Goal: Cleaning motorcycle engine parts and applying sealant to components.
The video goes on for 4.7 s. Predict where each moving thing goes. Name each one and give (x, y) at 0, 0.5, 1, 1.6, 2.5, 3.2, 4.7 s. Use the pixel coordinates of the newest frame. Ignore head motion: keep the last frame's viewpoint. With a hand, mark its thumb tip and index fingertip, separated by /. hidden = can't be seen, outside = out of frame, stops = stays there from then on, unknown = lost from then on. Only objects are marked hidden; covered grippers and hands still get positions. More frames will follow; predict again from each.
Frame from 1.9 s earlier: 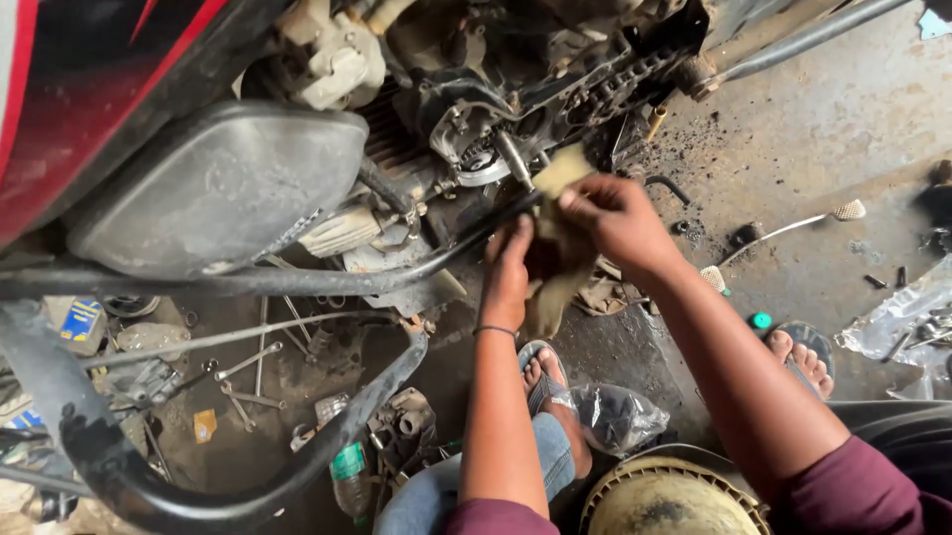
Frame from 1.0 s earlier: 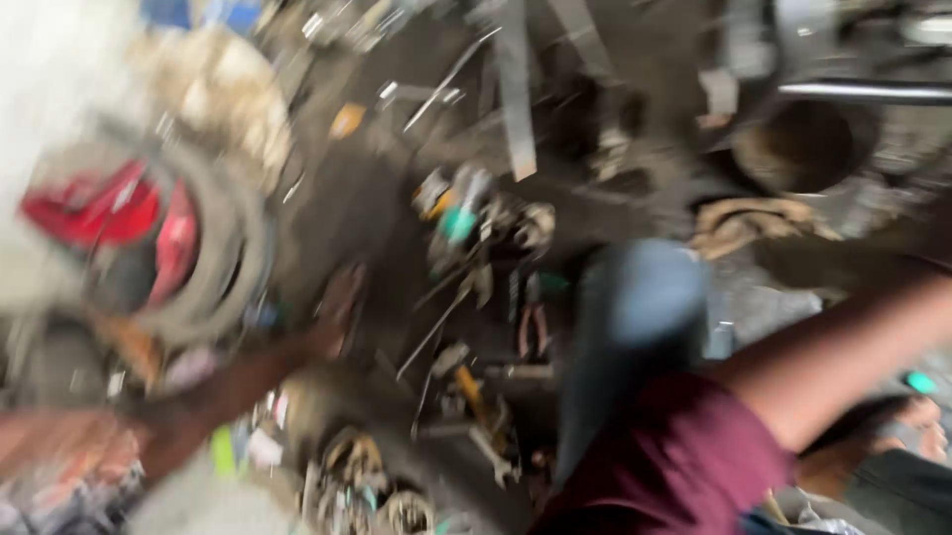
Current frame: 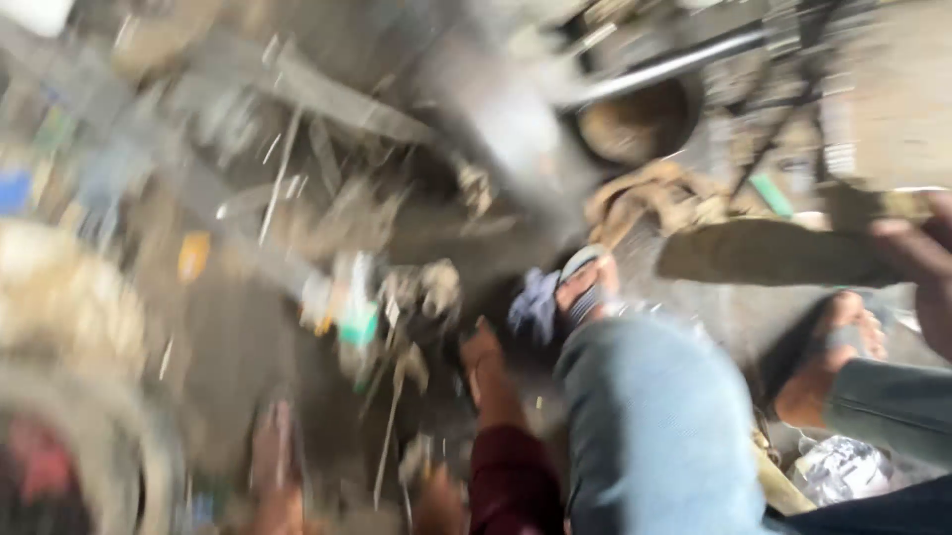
olive cleaning rag: (781, 248) (806, 265) (818, 277) (812, 224) (785, 217) (770, 86) (760, 134)
green-handled screwdriver: (502, 326) (587, 312) (719, 290) (826, 243) (774, 197) hidden hidden
left hand: (493, 337)/(503, 349) (493, 391)/(489, 398) (746, 310)/(737, 287) (844, 179)/(830, 173) (817, 154)/(829, 143) (752, 97)/(744, 71) (743, 89)/(730, 97)
right hand: (877, 239)/(871, 225) (849, 236)/(869, 222) (842, 252)/(812, 222) (925, 185)/(871, 212) (805, 216)/(787, 222) (763, 108)/(752, 89) (728, 156)/(713, 125)

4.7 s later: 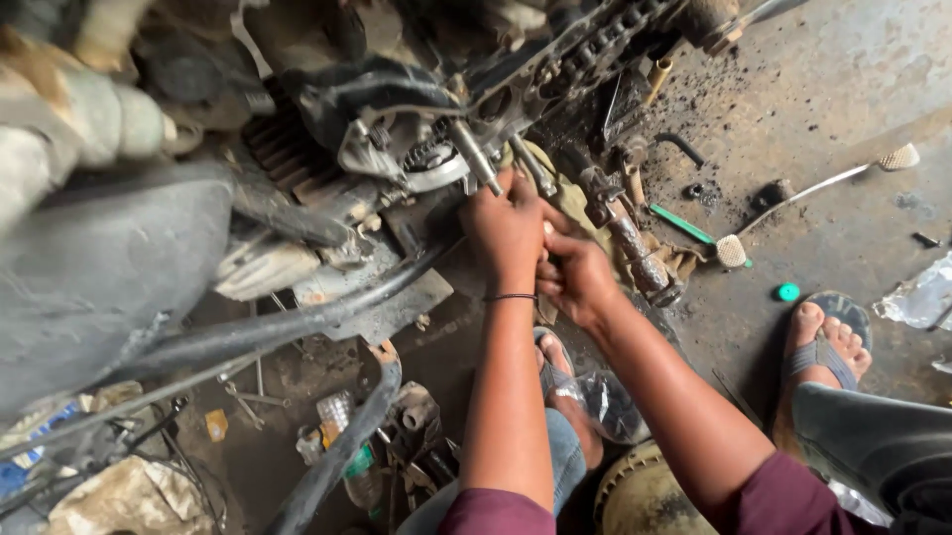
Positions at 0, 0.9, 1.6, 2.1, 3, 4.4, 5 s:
olive cleaning rag: (568, 201) (575, 212) (551, 192) (541, 173) (564, 210) (536, 181) (584, 293)
left hand: (522, 175)/(523, 179) (525, 172)/(524, 154) (519, 187)/(517, 179) (531, 194)/(539, 173) (515, 179)/(507, 174) (527, 200)/(536, 198) (580, 291)/(584, 296)
right hand: (546, 233)/(529, 201) (554, 214)/(564, 249) (541, 232)/(539, 207) (551, 250)/(548, 205) (529, 237)/(510, 213) (547, 250)/(548, 206) (592, 316)/(582, 314)

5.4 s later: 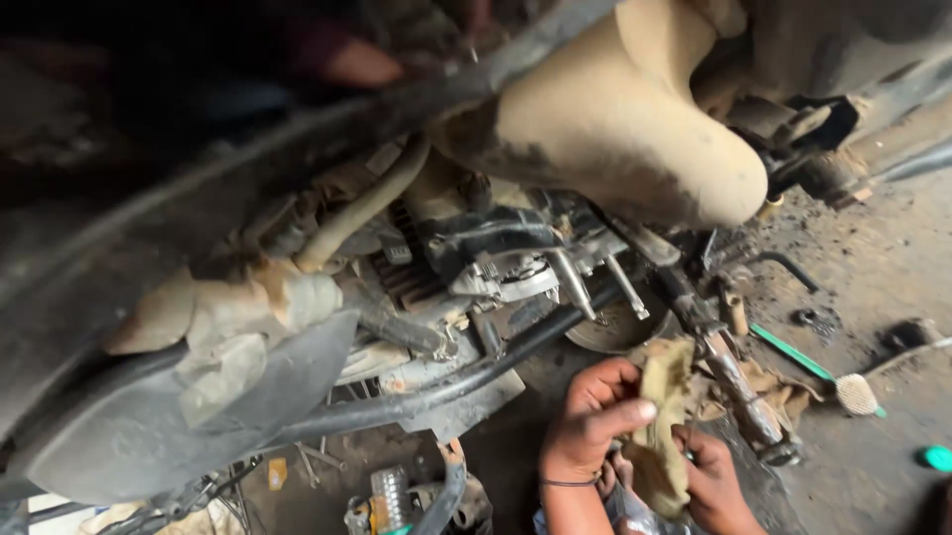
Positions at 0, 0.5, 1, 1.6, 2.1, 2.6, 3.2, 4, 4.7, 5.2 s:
olive cleaning rag: (662, 424) (633, 506) outside outside outside outside outside stops
left hand: (650, 405)/(649, 392) (619, 416)/(643, 398) (584, 441)/(594, 433) outside (428, 366)/(451, 340) (442, 316)/(472, 316) (473, 325)/(506, 342) (467, 362)/(485, 331) (481, 369)/(499, 338) (498, 408)/(507, 372)
right hand: (662, 448)/(653, 439) (659, 428)/(630, 437) outside outside outside outside outside outside outside outside

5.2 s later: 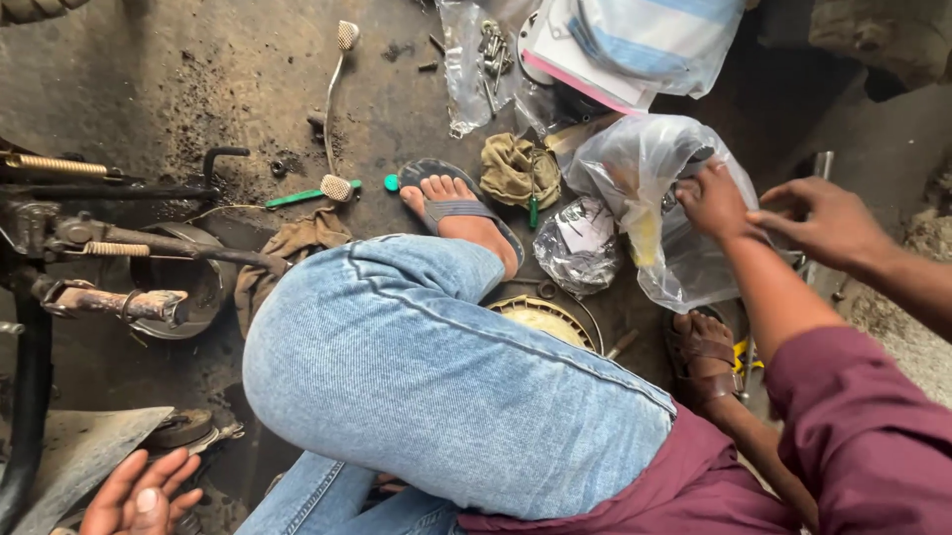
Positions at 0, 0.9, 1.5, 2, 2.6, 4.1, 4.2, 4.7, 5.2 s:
clear plastic bag of spare parts: (662, 205) (704, 200) (722, 204) (718, 213) (714, 224) hidden hidden hidden hidden
yellow oil seal packet: hidden hidden hidden hidden (664, 265) outside outside outside outside
left hand: (149, 486)/(139, 455) (166, 475)/(155, 441) (154, 454)/(141, 431) (151, 457)/(137, 439) outside outside outside outside outside
right hand: (679, 193)/(690, 178) (676, 171)/(688, 152) (679, 235)/(679, 223) (692, 183)/(713, 163) (687, 288)/(699, 273) outside outside outside outside

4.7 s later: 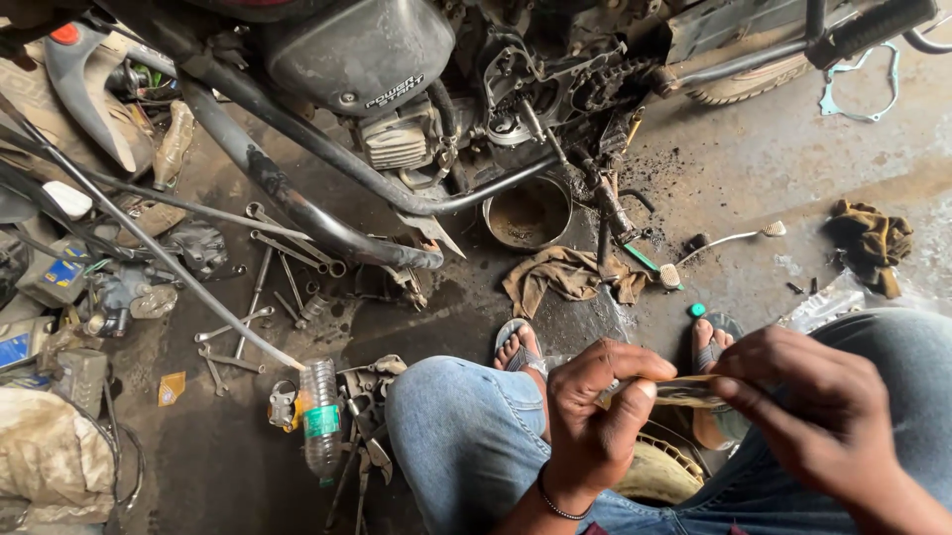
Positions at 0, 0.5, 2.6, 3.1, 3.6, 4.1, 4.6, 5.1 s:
yellow oil seal packet: (681, 389) (657, 357) hidden hidden hidden (702, 379) (700, 376) (696, 401)
left hand: (643, 381)/(659, 375) (630, 358)/(635, 347) (681, 459)/(686, 459) (639, 473)/(643, 474) (698, 461)/(697, 456) (625, 372)/(606, 338) (681, 377)/(658, 348) (676, 386)/(672, 384)
right hand: (722, 387)/(727, 376) (693, 370)/(688, 353) unknown

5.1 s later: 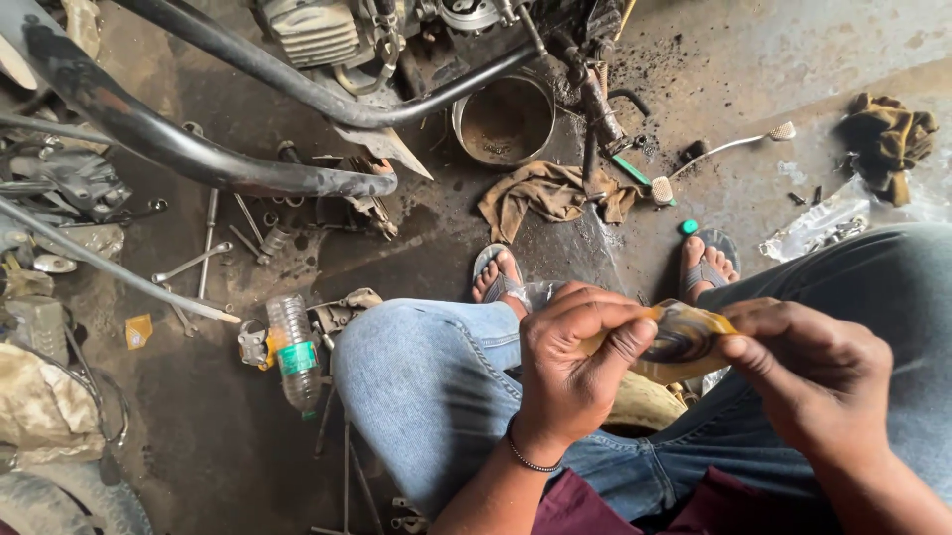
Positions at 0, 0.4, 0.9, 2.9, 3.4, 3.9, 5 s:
yellow oil seal packet: (677, 339) (660, 344) (664, 331) hidden hidden (637, 245) (616, 183)
left hand: (654, 322)/(650, 320) (658, 340)/(644, 343) (658, 330)/(646, 336) unknown
right hand: (732, 339)/(734, 330) (689, 354)/(695, 347) (689, 342)/(706, 337) unknown

